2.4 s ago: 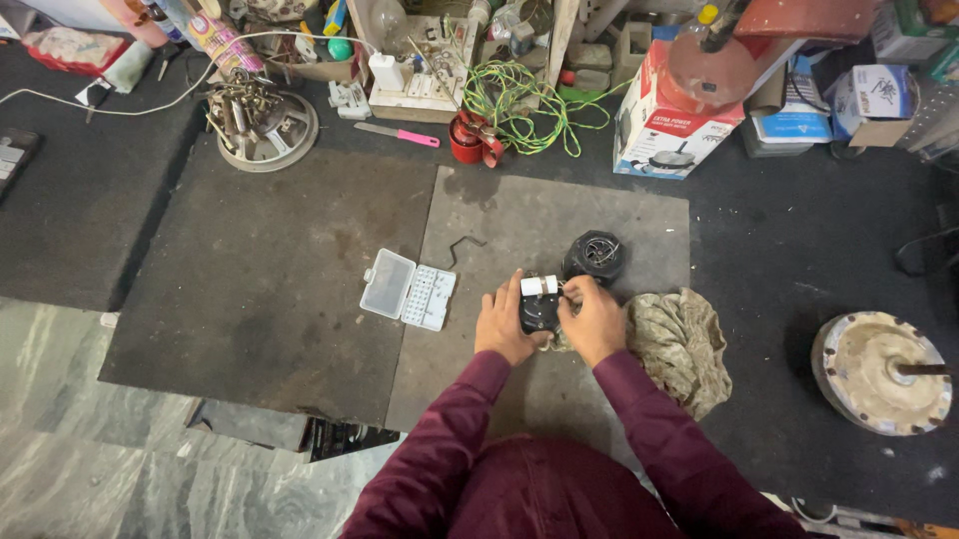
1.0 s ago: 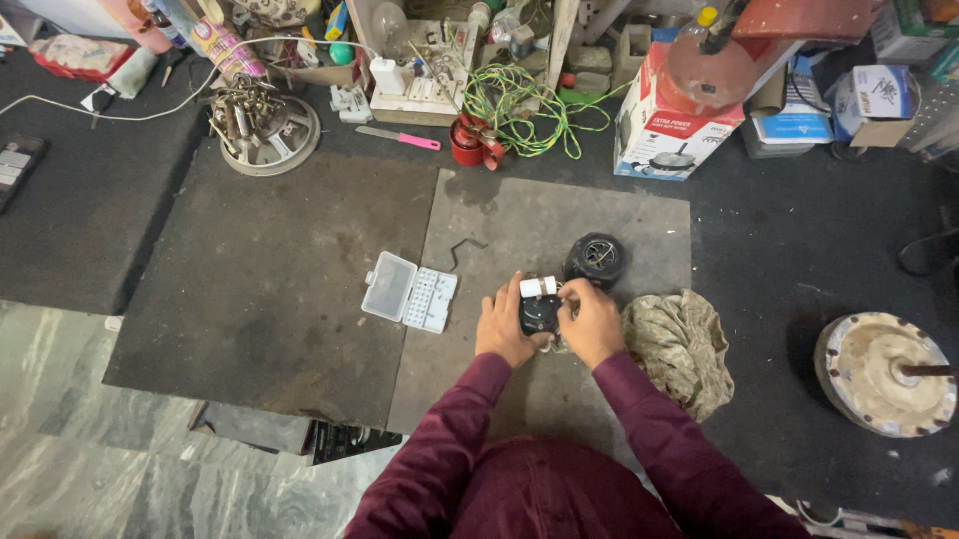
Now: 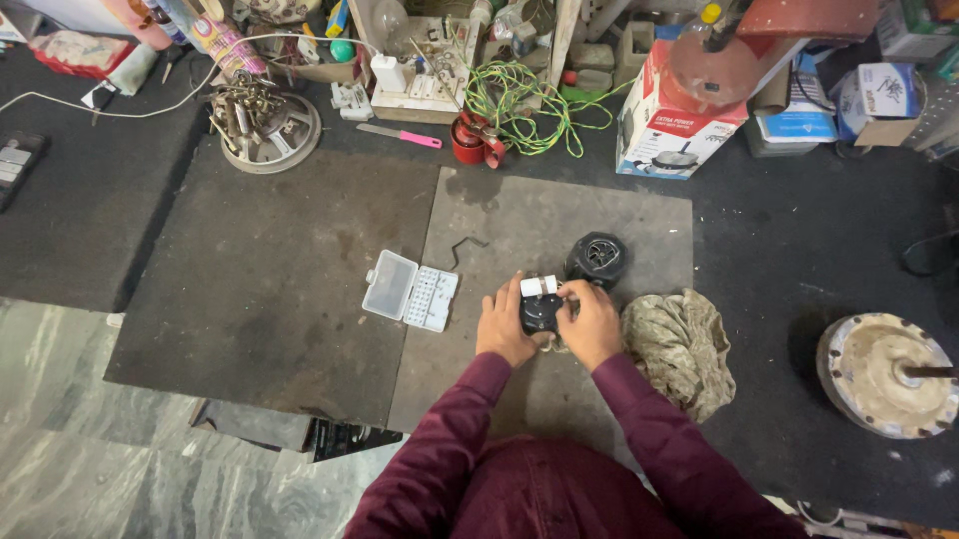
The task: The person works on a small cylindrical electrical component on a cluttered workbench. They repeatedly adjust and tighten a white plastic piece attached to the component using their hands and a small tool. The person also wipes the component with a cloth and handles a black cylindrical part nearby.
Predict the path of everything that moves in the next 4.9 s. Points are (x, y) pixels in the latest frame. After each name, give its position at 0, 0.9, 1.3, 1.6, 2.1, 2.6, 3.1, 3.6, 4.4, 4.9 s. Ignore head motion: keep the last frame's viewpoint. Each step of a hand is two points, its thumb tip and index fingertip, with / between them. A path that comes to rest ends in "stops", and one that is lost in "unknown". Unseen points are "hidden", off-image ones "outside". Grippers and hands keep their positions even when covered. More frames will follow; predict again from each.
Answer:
left hand: (549, 342)/(516, 271) (543, 326)/(487, 299) (537, 311)/(516, 297) (537, 313)/(516, 307) (538, 317)/(519, 307) stops
right hand: (562, 306)/(564, 290) (558, 309)/(563, 299) (549, 315)/(555, 304) (548, 315)/(555, 308) (550, 317)/(556, 310) (555, 314)/(562, 306) (555, 314)/(573, 316) (559, 318)/(572, 312) (561, 322)/(560, 311) (560, 321)/(564, 314)

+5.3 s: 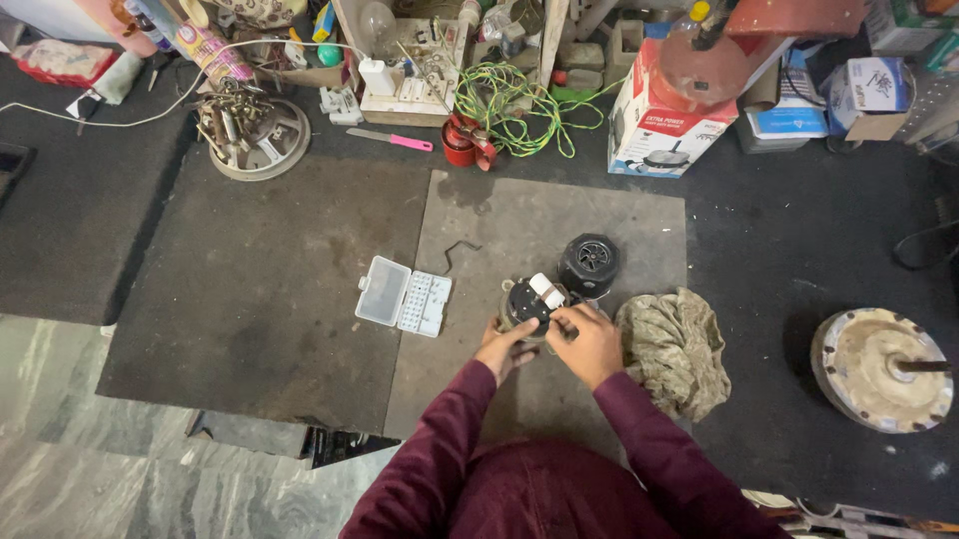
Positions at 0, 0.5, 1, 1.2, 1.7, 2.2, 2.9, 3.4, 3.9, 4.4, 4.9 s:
left hand: (532, 322)/(513, 311) (528, 313)/(531, 321) (537, 319)/(535, 319) (536, 318)/(531, 317) (532, 320)/(529, 321) (532, 320)/(527, 320) (534, 321)/(521, 319) (530, 319)/(525, 318) (529, 319)/(525, 320) stops

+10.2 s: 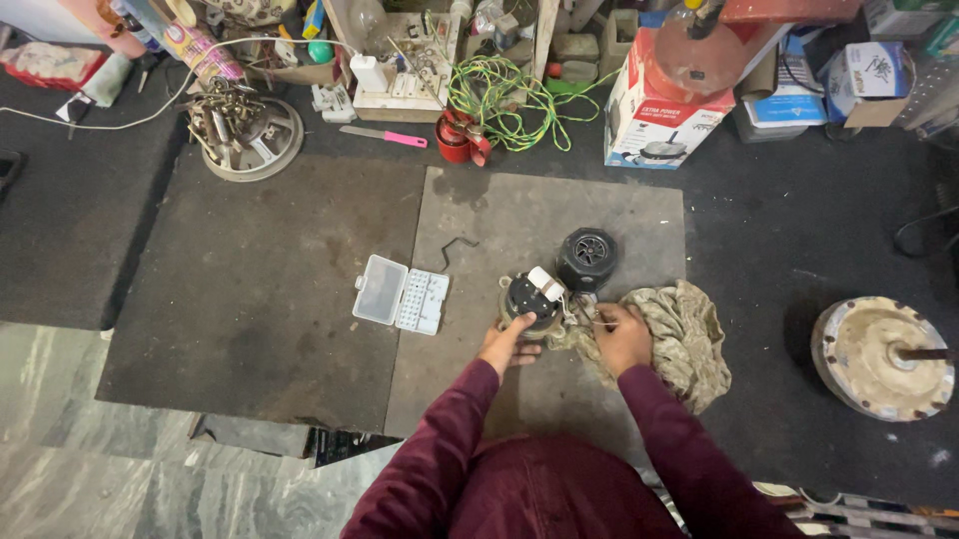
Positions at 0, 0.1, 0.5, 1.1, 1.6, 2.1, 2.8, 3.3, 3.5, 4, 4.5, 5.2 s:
small black motor with white capacitor: (532, 298) (532, 300) (532, 300) (533, 301) (543, 312) stops
thin metal tool: (604, 323) (606, 325) (616, 305) hidden hidden hidden hidden hidden hidden hidden hidden hidden
left hand: (530, 316)/(525, 315) (531, 317)/(524, 315) (529, 318)/(522, 315) (527, 319)/(523, 318) (539, 337)/(508, 318) (536, 303)/(521, 281) (537, 297)/(536, 290) (538, 317)/(541, 294) (545, 317)/(532, 300) (541, 317)/(537, 295) (542, 313)/(533, 291) (543, 317)/(519, 286)
right hand: (597, 321)/(601, 308) (598, 314)/(603, 304) (608, 301)/(616, 292) (620, 276)/(619, 268) (537, 299)/(530, 281) (552, 304)/(549, 286) (551, 299)/(550, 288) (543, 300)/(550, 290) (543, 301)/(550, 296) (540, 302)/(547, 290) (543, 299)/(550, 282) (543, 296)/(545, 291)

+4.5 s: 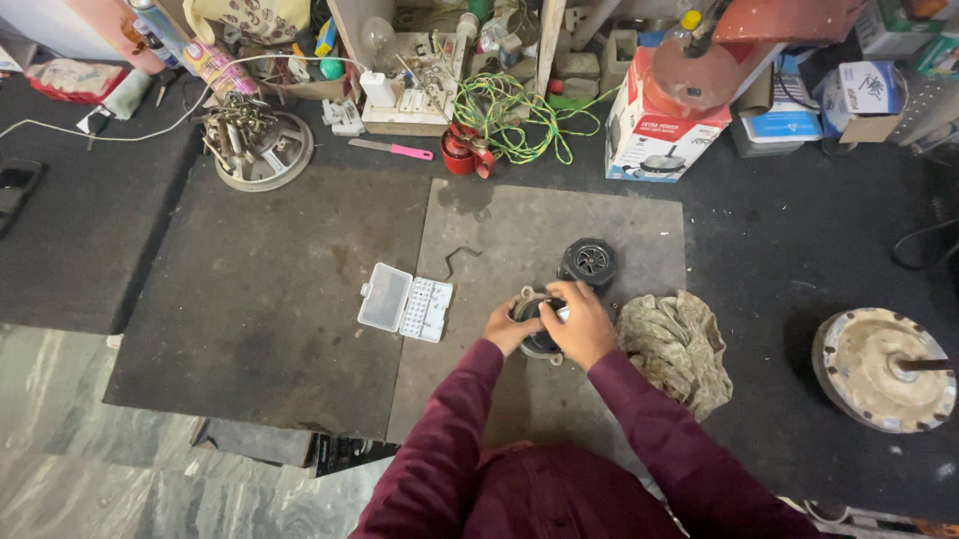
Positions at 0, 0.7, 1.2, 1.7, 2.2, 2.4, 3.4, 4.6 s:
right hand: (545, 305)/(552, 289) (544, 304)/(547, 299) (543, 306)/(549, 301) (542, 305)/(552, 302) (541, 305)/(553, 304) (543, 306)/(553, 302) (543, 304)/(555, 305) (543, 304)/(557, 308)

